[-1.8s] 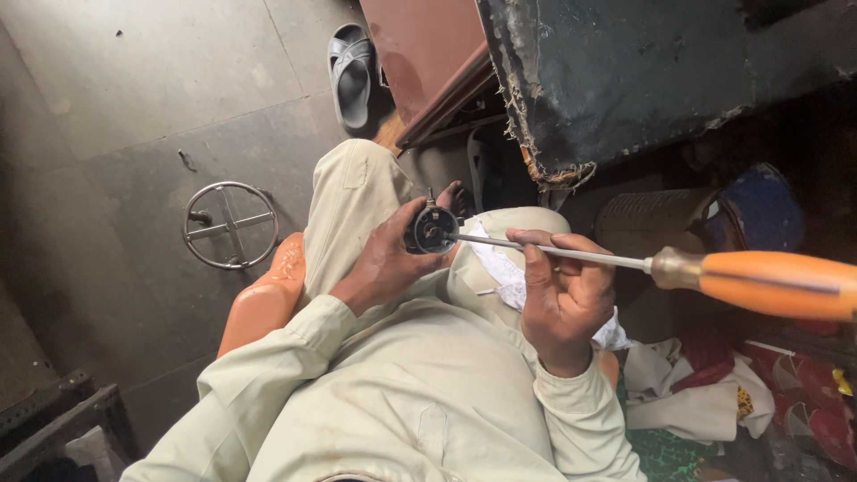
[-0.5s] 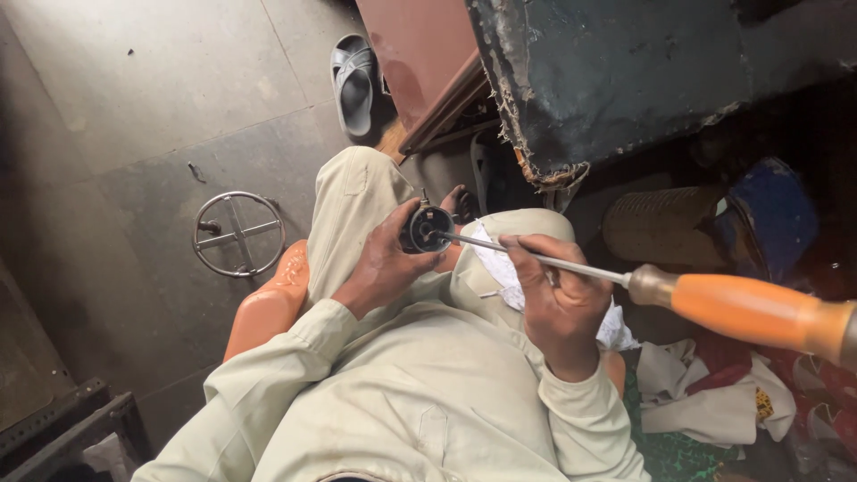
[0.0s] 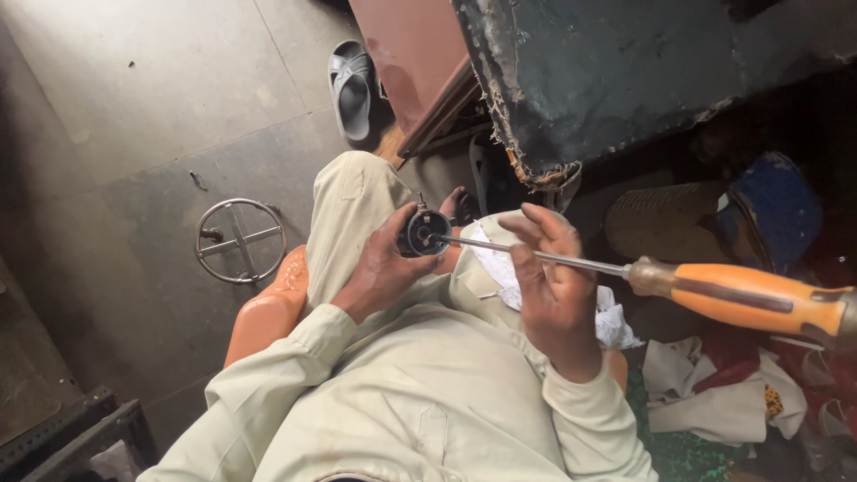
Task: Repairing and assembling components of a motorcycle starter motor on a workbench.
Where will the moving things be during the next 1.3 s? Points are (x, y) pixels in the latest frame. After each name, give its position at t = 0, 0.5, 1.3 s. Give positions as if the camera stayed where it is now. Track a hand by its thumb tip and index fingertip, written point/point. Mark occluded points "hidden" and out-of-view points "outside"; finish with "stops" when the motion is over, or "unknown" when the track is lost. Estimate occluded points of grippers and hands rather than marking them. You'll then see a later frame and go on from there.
right hand: (521, 237)/(531, 211) (514, 246)/(509, 232) (511, 247)/(516, 237)

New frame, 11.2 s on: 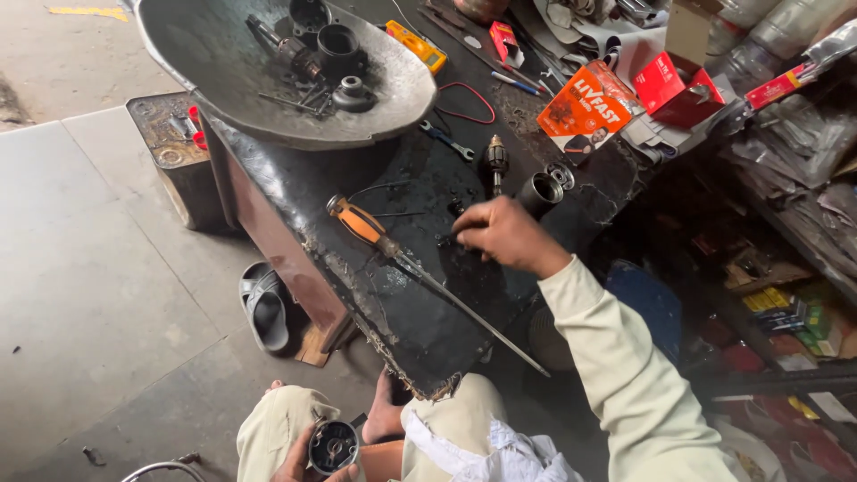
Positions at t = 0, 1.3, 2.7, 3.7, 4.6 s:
round black starter motor end cap: (332, 447) (337, 425) (364, 462) (364, 469) (362, 459)
small metal brush spring: (457, 238) hidden (385, 418) (365, 433) (354, 424)
left hand: (350, 462)/(321, 424) (355, 453)/(322, 397) (358, 447)/(365, 428) (350, 434)/(355, 433) (344, 428)/(355, 419)
right hand: (459, 234)/(455, 231) (470, 262)/(475, 259) (390, 421)/(388, 419) (377, 424)/(371, 421) (360, 424)/(355, 418)

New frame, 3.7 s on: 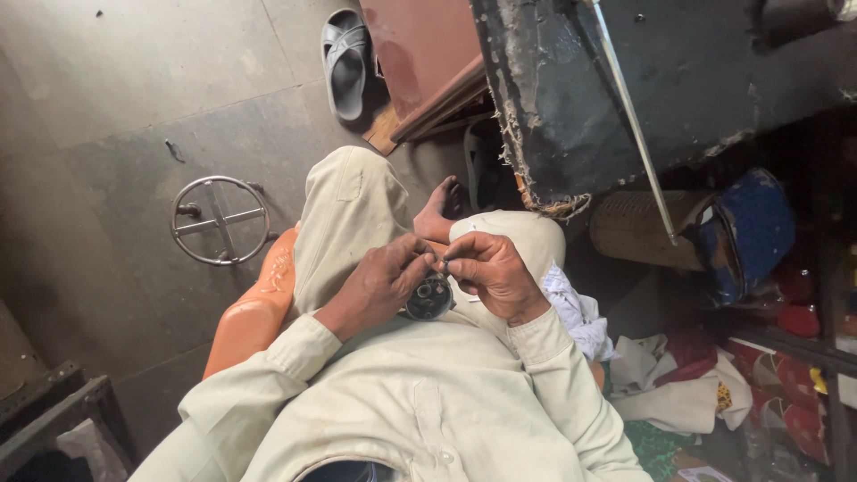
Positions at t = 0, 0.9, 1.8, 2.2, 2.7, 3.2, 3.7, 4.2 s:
round black starter motor end cap: (428, 296) (429, 286) (436, 279) (432, 270) (440, 273) (438, 259) (438, 241) (438, 225)
small metal brush spring: (441, 265) (433, 251) (435, 243) (434, 234) (438, 240) hidden hidden hidden
left hand: (429, 258)/(431, 260) (425, 250)/(436, 247) (434, 258)/(437, 242) (435, 265)/(434, 232) (432, 257)/(436, 238) (427, 247)/(432, 225) (422, 229)/(437, 214) (425, 230)/(430, 206)
right hand: (455, 264)/(448, 257) (440, 254)/(435, 246) (436, 247)/(431, 237) (436, 237)/(431, 230) (445, 238)/(439, 231) (460, 217)/(455, 209) (446, 248)/(452, 230) (438, 237)/(463, 210)

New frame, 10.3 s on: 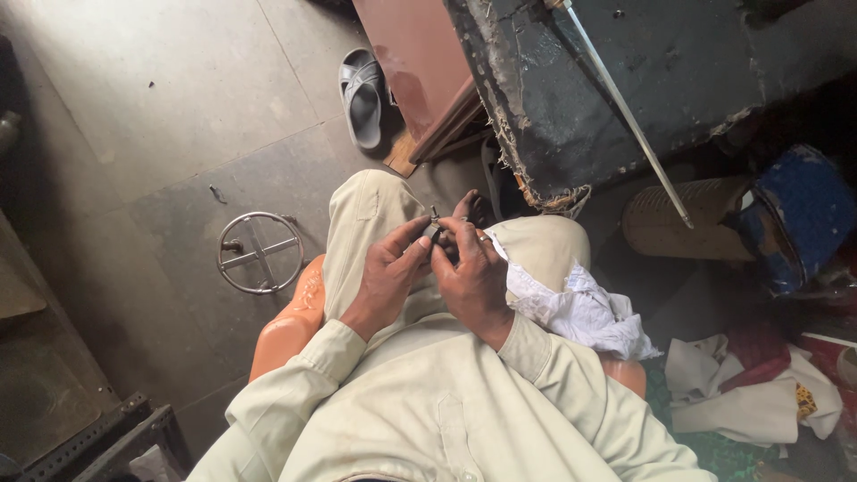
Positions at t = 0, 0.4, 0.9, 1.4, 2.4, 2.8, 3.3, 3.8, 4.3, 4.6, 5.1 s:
round black starter motor end cap: (437, 234) (433, 234) (433, 234) (437, 236) (435, 236) (435, 250) (435, 268) (438, 269) (437, 261) stops
left hand: (425, 240)/(432, 219) (423, 239)/(430, 218) (423, 238)/(429, 218) (424, 239)/(430, 220) (422, 235)/(432, 220) (416, 232)/(433, 230) (422, 236)/(438, 245) stops
right hand: (434, 247)/(444, 220) (434, 248)/(438, 224) (434, 246)/(439, 222) (435, 246)/(441, 217) (435, 246)/(441, 218) (438, 248)/(442, 227) (449, 256)/(444, 238) (452, 263)/(451, 251) (449, 280)/(444, 266) (451, 279)/(444, 267) (443, 263)/(442, 250)

